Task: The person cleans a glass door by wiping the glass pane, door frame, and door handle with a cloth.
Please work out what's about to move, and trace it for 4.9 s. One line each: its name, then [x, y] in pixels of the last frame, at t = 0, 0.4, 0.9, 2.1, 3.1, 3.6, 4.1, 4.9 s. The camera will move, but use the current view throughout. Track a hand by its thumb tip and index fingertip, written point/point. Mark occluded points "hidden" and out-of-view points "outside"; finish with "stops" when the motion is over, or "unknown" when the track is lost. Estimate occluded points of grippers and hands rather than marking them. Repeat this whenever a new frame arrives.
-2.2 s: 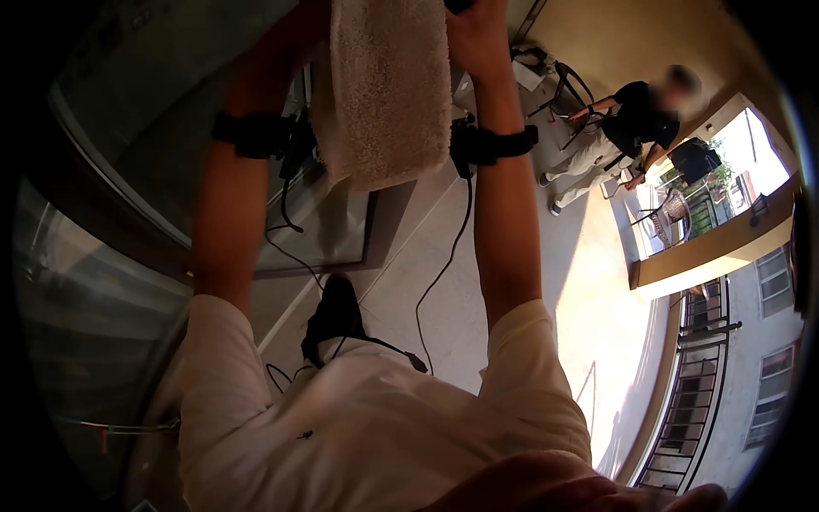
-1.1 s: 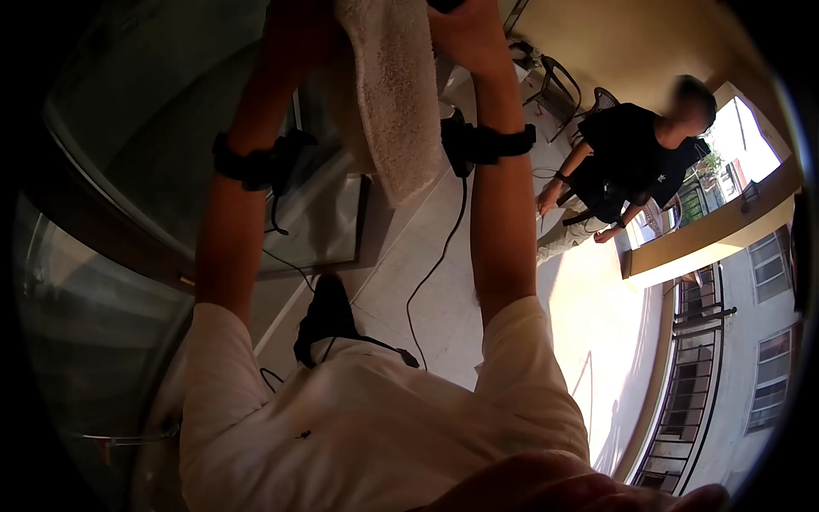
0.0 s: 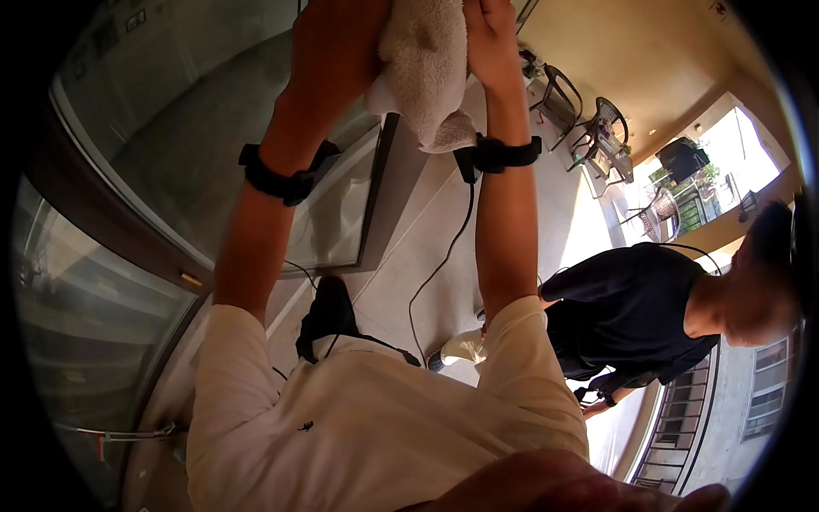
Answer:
white terry cloth: [422, 70] [401, 148] [310, 188] [423, 176] [225, 197] [231, 143] [362, 242] hidden
brown-framed glass door: [211, 96] [189, 131] [184, 147] [206, 157] [283, 146] [268, 138] [244, 140] hidden
left hand: [410, 22]/outside [378, 65]/[375, 25] [352, 162]/[330, 128] [406, 119]/[402, 76] [264, 129]/[189, 91] [224, 96]/[179, 83] [367, 230]/[377, 229] unknown
right hand: outside [461, 10]/[463, 38] [415, 48]/[453, 81] [491, 100]/[469, 91] [543, 200]/[565, 186] [505, 185]/[532, 172] [494, 175]/[523, 160] unknown

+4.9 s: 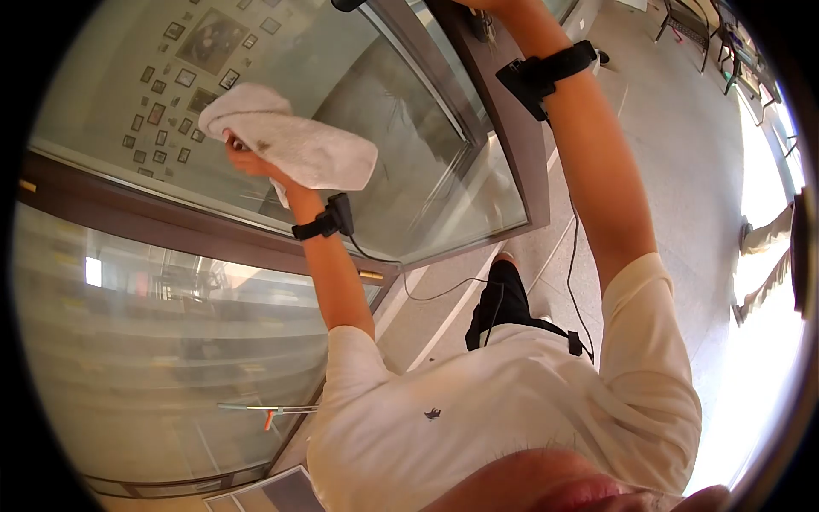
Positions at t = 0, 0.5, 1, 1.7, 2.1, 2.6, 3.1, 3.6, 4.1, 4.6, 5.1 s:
white terry cloth: hidden hidden [427, 153] [230, 254] [218, 267] [420, 69] [348, 92] [274, 190] [316, 162] [368, 153] [433, 72]
brown-framed glass door: hidden hidden [367, 134] [321, 139] [321, 141] [299, 111] stops

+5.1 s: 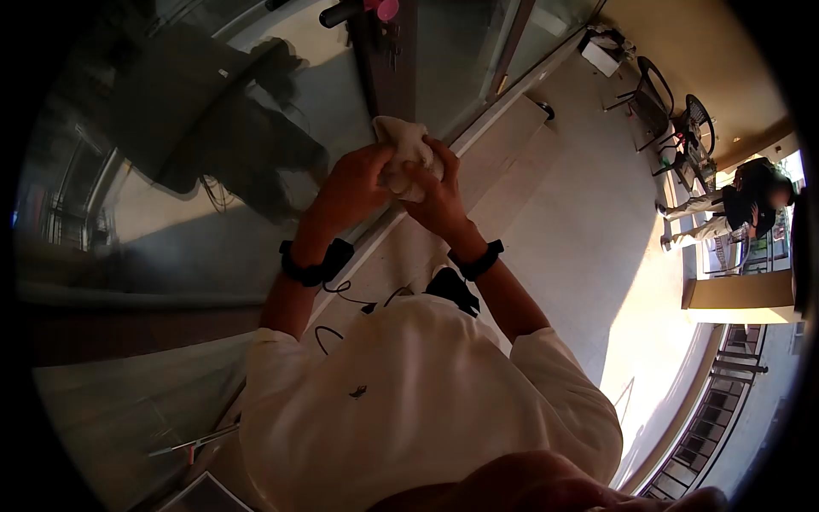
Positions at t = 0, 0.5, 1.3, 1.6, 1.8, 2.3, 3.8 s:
white terry cloth: [407, 156] [410, 90] [385, 106] [382, 90] [400, 112] [402, 130] [413, 78]
brown-framed glass door: [211, 147] [195, 118] [192, 127] [189, 138] [198, 122] [176, 194] [206, 146]
left hand: [397, 177]/[391, 161] outside/[349, 14] [405, 19]/[372, 2] [399, 27]/[369, 1] [394, 35]/outside [364, 60]/[363, 11] [367, 30]/[358, 18]
right hand: [395, 190]/[399, 164] [409, 91]/[423, 61] [382, 106]/[381, 72] [381, 97]/[374, 66] [404, 109]/[398, 85] [400, 114]/[405, 81] [411, 69]/[403, 45]

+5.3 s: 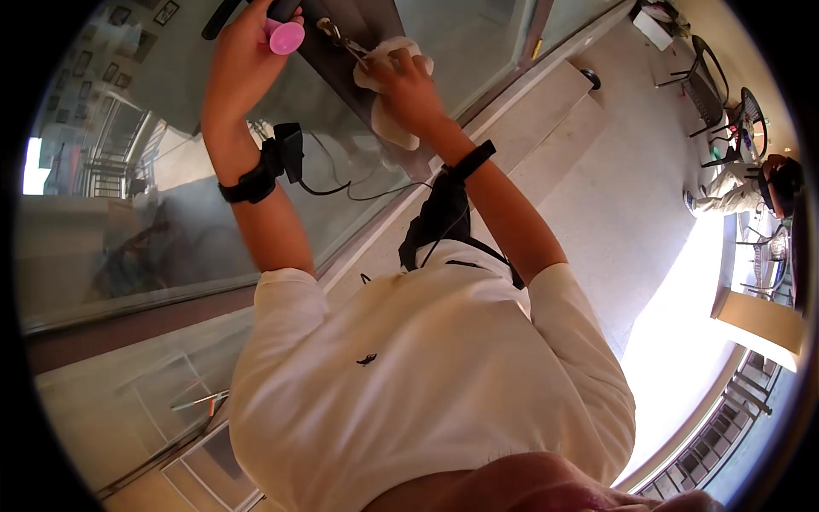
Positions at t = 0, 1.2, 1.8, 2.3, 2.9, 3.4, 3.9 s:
white terry cloth: [390, 92] [369, 126] [360, 266] [318, 282] [359, 208] [393, 199] [429, 191]
brown-framed glass door: [192, 173] [187, 229] [189, 384] [173, 411] [171, 289] [201, 288] [232, 287]
left hand: [296, 24]/[291, 4] [270, 73]/[261, 48] [189, 258]/[159, 214] [184, 337]/[159, 318] [231, 120]/[224, 88] unknown
right hand: [384, 88]/[365, 60] [361, 117]/[360, 82] [359, 251]/[346, 241] [325, 275]/[312, 263] [351, 194]/[347, 190] unknown

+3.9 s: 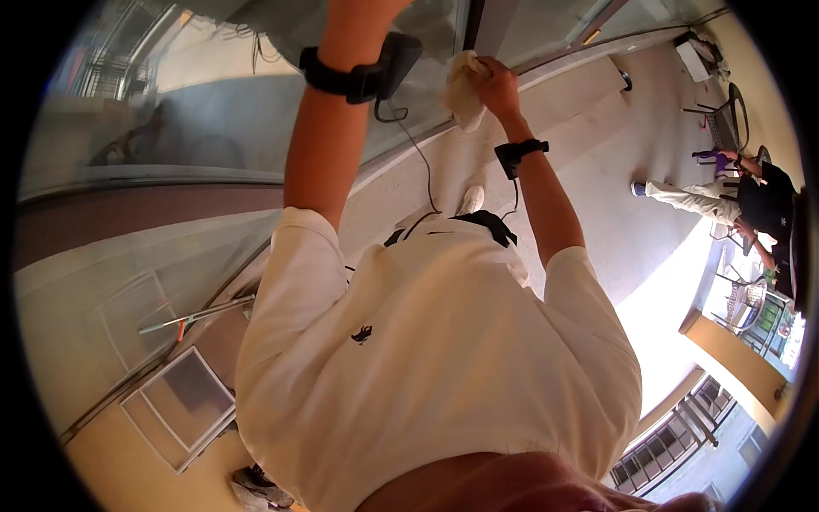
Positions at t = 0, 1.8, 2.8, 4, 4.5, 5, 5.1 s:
white terry cloth: [463, 90] [129, 262] [182, 205] [115, 228] [157, 213] [90, 243] [103, 227]
brown-framed glass door: [256, 83] [329, 116] [317, 103] [310, 89] [301, 81] [294, 45] [300, 46]
left hand: outside [146, 223]/[132, 225] [189, 194]/[176, 194] [129, 195]/[112, 203] [168, 192]/[156, 195] [102, 198]/[83, 208] [119, 188]/[100, 197]
right hand: [468, 68]/[477, 59] outside outside outside outside unknown

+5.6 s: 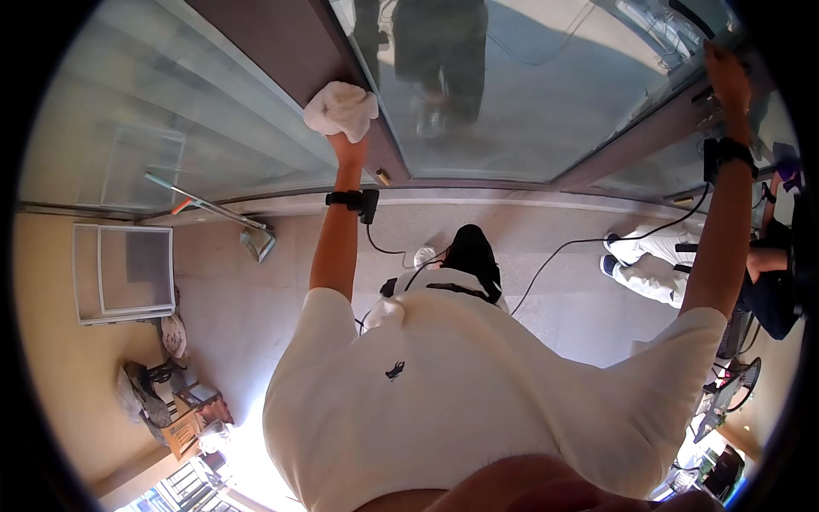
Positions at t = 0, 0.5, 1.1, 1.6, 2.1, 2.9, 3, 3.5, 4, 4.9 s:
white terry cloth: [340, 110] [242, 10] [484, 99] [438, 53] [461, 107] [433, 53] [378, 51] [297, 76] [235, 5] [302, 97]
brown-framed glass door: [512, 67] [514, 80] [525, 60] [520, 66] [504, 67] [492, 31] [480, 39] [514, 39] [479, 39] [479, 39]
left hand: [362, 103]/[350, 95] outside [477, 124]/[491, 110] [456, 65]/[445, 42] [466, 100]/[458, 87] [442, 53]/[431, 35] [393, 57]/[378, 32] [321, 95]/[312, 68] [271, 19]/outside [312, 120]/[315, 95]
right hand: [704, 40]/[710, 43] [706, 43]/[713, 58] [709, 43]/[712, 40] [704, 43]/[713, 62] [706, 49]/[711, 60] [706, 49]/[718, 64] [713, 55]/[723, 62] [731, 77]/[735, 79] outside [124, 253]/[85, 232]

